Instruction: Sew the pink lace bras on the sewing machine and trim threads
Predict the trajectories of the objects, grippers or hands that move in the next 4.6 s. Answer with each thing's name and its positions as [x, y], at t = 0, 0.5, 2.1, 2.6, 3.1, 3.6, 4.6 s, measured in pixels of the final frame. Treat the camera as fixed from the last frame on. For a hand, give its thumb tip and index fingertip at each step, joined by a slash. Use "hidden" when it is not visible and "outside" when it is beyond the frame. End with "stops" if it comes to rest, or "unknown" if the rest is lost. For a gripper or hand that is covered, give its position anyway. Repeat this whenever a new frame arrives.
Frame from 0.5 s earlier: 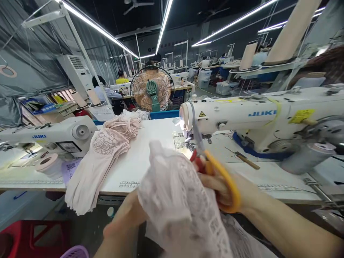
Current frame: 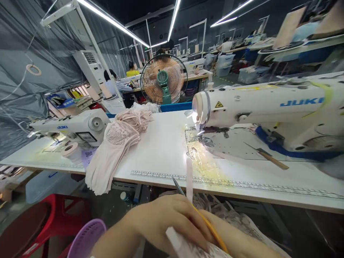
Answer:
scissors with orange and red handles: [231, 176] [238, 191] hidden [202, 207] [212, 228] [222, 223] [241, 214]
pink lace bra: [196, 249] [175, 161] [169, 182] [169, 208] [199, 241] [200, 230] [230, 226]
left hand: outside [140, 139]/[144, 137] [152, 168]/[161, 166] [145, 210]/[143, 206] [196, 231]/[195, 228] [184, 216]/[187, 220] [229, 218]/[224, 222]

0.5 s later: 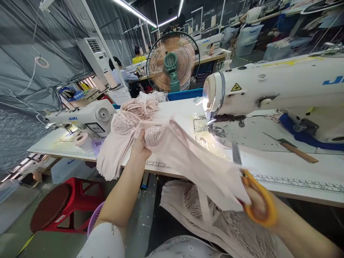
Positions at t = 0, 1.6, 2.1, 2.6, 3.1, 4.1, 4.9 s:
scissors with orange and red handles: [248, 183] hidden [207, 197] [216, 215] [227, 212] [250, 205] [243, 214]
pink lace bra: [180, 150] [174, 171] [173, 195] [202, 226] [203, 216] [236, 216] [230, 213]
left hand: [144, 129]/[149, 127] [157, 157]/[166, 156] [150, 195]/[149, 191] [200, 217]/[199, 214] [189, 202]/[191, 206] [236, 208]/[230, 211] [232, 212]/[225, 218]

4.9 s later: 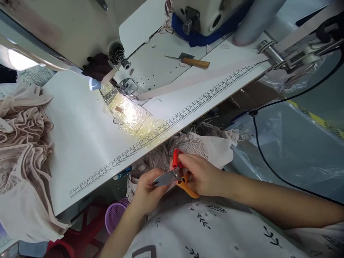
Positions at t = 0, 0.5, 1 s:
scissors with orange and red handles: [177, 176] [198, 180] [199, 182]
left hand: [170, 179]/[170, 185] [162, 177]/[162, 179] [160, 177]/[164, 179]
right hand: [175, 182]/[182, 173] [195, 195]/[199, 191] [192, 199]/[203, 188]

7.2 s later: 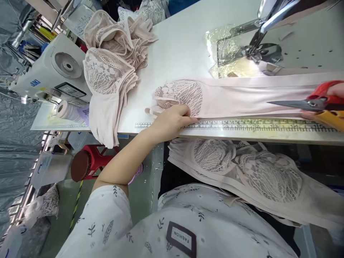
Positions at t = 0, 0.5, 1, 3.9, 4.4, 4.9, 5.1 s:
scissors with orange and red handles: hidden hidden [316, 91] hidden [320, 95] [323, 95] [323, 94]
pink lace bra: [215, 99] [214, 98] [215, 95] [217, 97] [222, 91] [218, 92] [217, 93]

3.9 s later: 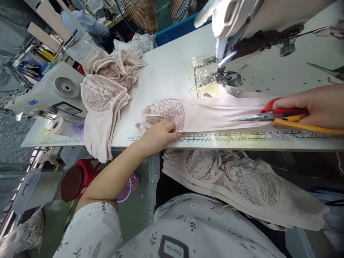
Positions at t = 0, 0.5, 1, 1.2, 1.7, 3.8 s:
scissors with orange and red handles: hidden [271, 113] [271, 114] [271, 114] [213, 140] [228, 170]
pink lace bra: [196, 115] [199, 111] [196, 111] [195, 112] [190, 117] [192, 192]
left hand: [173, 137]/[179, 136] [173, 133]/[180, 133] [174, 133]/[179, 133] [171, 133]/[180, 133] [178, 140]/[181, 138] [155, 161]/[153, 158]

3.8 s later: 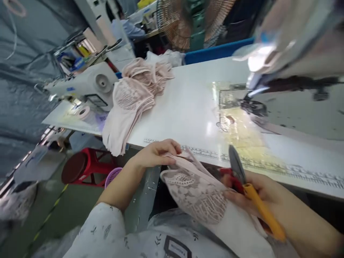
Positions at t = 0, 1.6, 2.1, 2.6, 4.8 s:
scissors with orange and red handles: [247, 190] [242, 203] [233, 202] [224, 201] [272, 191]
pink lace bra: [207, 201] [221, 206] [223, 208] [228, 214] [218, 203]
left hand: [177, 163]/[171, 161] [211, 192]/[211, 192] [216, 194]/[213, 194] [211, 192]/[212, 193] [195, 163]/[196, 158]
right hand: [220, 189]/[226, 194] [225, 198]/[231, 204] unknown

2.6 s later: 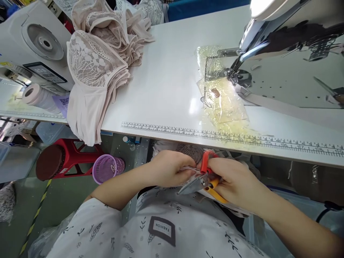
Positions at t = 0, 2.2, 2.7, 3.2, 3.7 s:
scissors with orange and red handles: [204, 179] [253, 168] [260, 162] [267, 157] [273, 146]
pink lace bra: [207, 191] [200, 187] [219, 198] [227, 195] [230, 190]
left hand: [192, 172]/[193, 172] [176, 149]/[177, 141] [221, 169]/[207, 167] [224, 170]/[217, 175] [231, 165]/[217, 171]
right hand: [221, 178]/[221, 183] [211, 170]/[218, 173] unknown

